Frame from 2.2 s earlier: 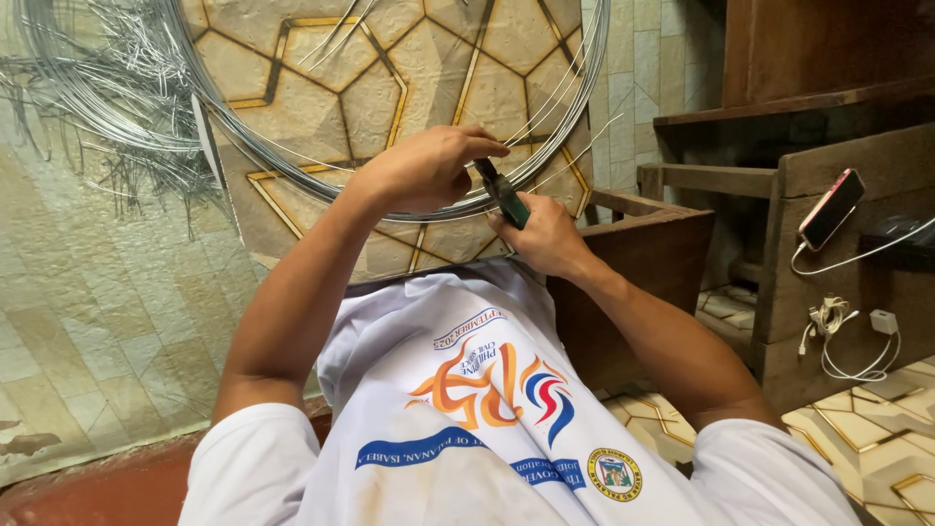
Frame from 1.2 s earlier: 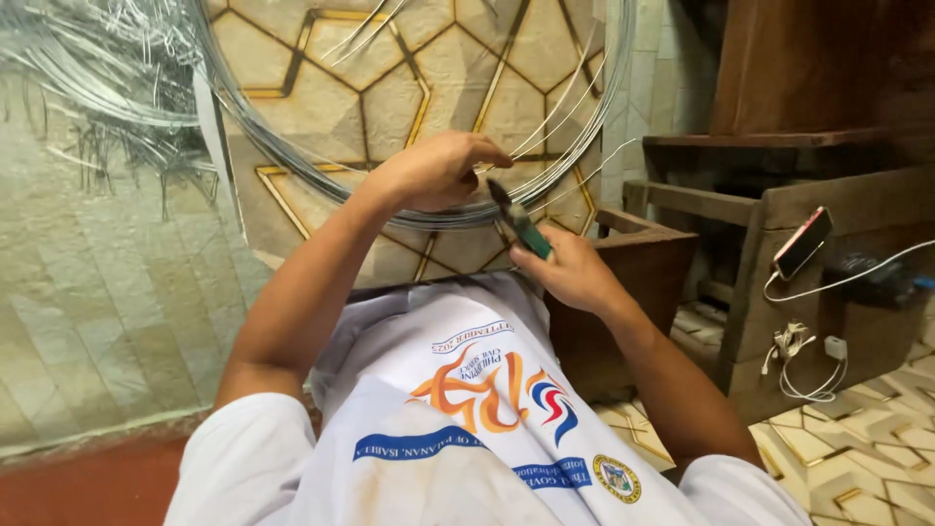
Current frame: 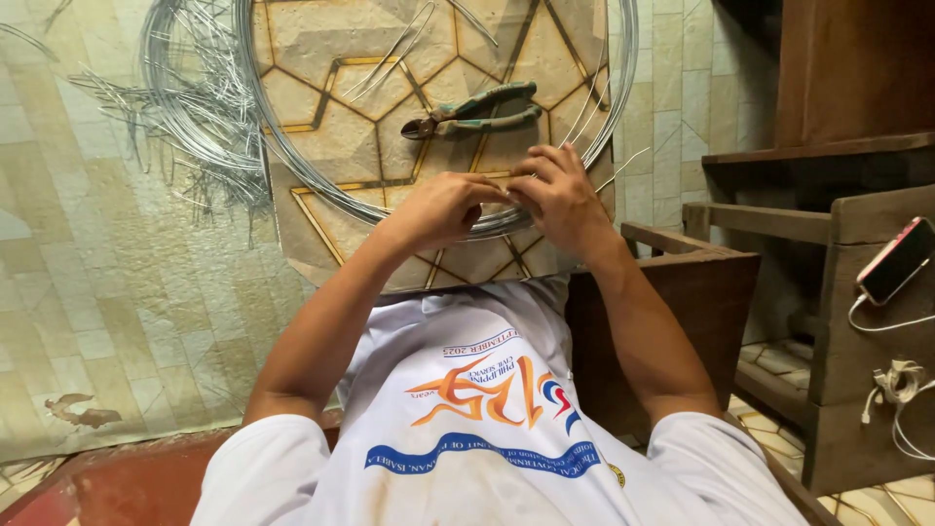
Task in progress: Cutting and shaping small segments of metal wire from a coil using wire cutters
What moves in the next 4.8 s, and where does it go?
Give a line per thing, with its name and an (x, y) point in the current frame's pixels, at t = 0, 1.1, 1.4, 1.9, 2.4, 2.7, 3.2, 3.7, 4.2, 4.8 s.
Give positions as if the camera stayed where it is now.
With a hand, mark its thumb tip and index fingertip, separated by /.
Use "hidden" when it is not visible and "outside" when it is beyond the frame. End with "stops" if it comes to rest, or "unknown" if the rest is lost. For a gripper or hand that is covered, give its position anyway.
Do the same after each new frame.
small bunch of short wire segments: (390, 56) (392, 22) (393, 13) (400, 143) (429, 149) (432, 151) stops
large coil of silver wire: (475, 228) (448, 231) (445, 230) (446, 231) (440, 230) (435, 231) stops
left hand: (469, 209)/(512, 203) (402, 45)/(410, 44) (402, 29)/(406, 13) (389, 142)/(385, 128) (406, 144)/(399, 134) (415, 149)/(413, 135) (414, 152)/(415, 138) stops
right hand: (517, 193)/(508, 185) (505, 194)/(500, 185) (496, 200)/(491, 193) (491, 203)/(496, 191) (482, 194)/(491, 188) (447, 169)/(459, 170) (438, 161)/(449, 161) (431, 160)/(444, 154) stops

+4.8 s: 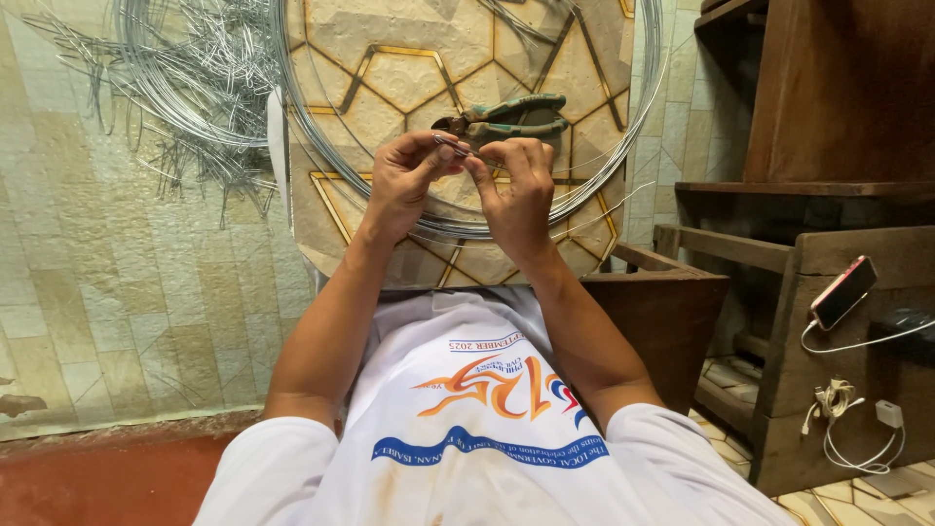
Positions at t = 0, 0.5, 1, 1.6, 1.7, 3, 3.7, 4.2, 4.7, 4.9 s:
small bunch of short wire segments: (466, 152) (459, 147) (455, 149) (433, 149) (432, 149) (425, 148) (410, 143) stops
left hand: (451, 147)/(454, 137) (434, 141)/(440, 132) (427, 141)/(432, 132) (461, 166)/(456, 152) (459, 163)/(454, 151) (475, 175)/(469, 162) (461, 164)/(455, 158) stops
right hand: (468, 158)/(483, 154) (493, 172)/(500, 153) (518, 172)/(506, 170) (498, 178)/(483, 180) (494, 178)/(482, 181) (491, 182)/(470, 184) (511, 176)/(502, 168) stops

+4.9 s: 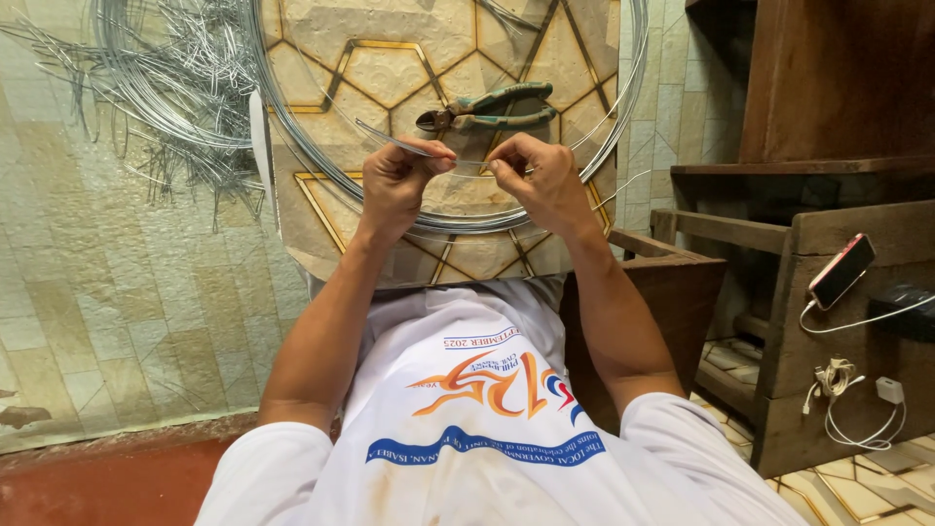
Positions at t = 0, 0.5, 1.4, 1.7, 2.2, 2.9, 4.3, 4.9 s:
small bunch of short wire segments: (397, 142) (402, 151) (511, 204) (478, 145) (434, 67) (413, 36) stops
left hand: (451, 159)/(445, 155) (455, 165)/(450, 160) (490, 201)/(505, 197) (468, 151)/(478, 143) (421, 86)/(426, 41) (482, 182)/(486, 180) (478, 197)/(472, 192) (477, 190)/(474, 187)
right hand: (495, 164)/(490, 159) (491, 166)/(489, 165) (483, 170)/(480, 166) (485, 177)/(484, 177) (491, 176)/(487, 181) (495, 177)/(490, 160) (481, 182)/(508, 170) (481, 176)/(503, 171)

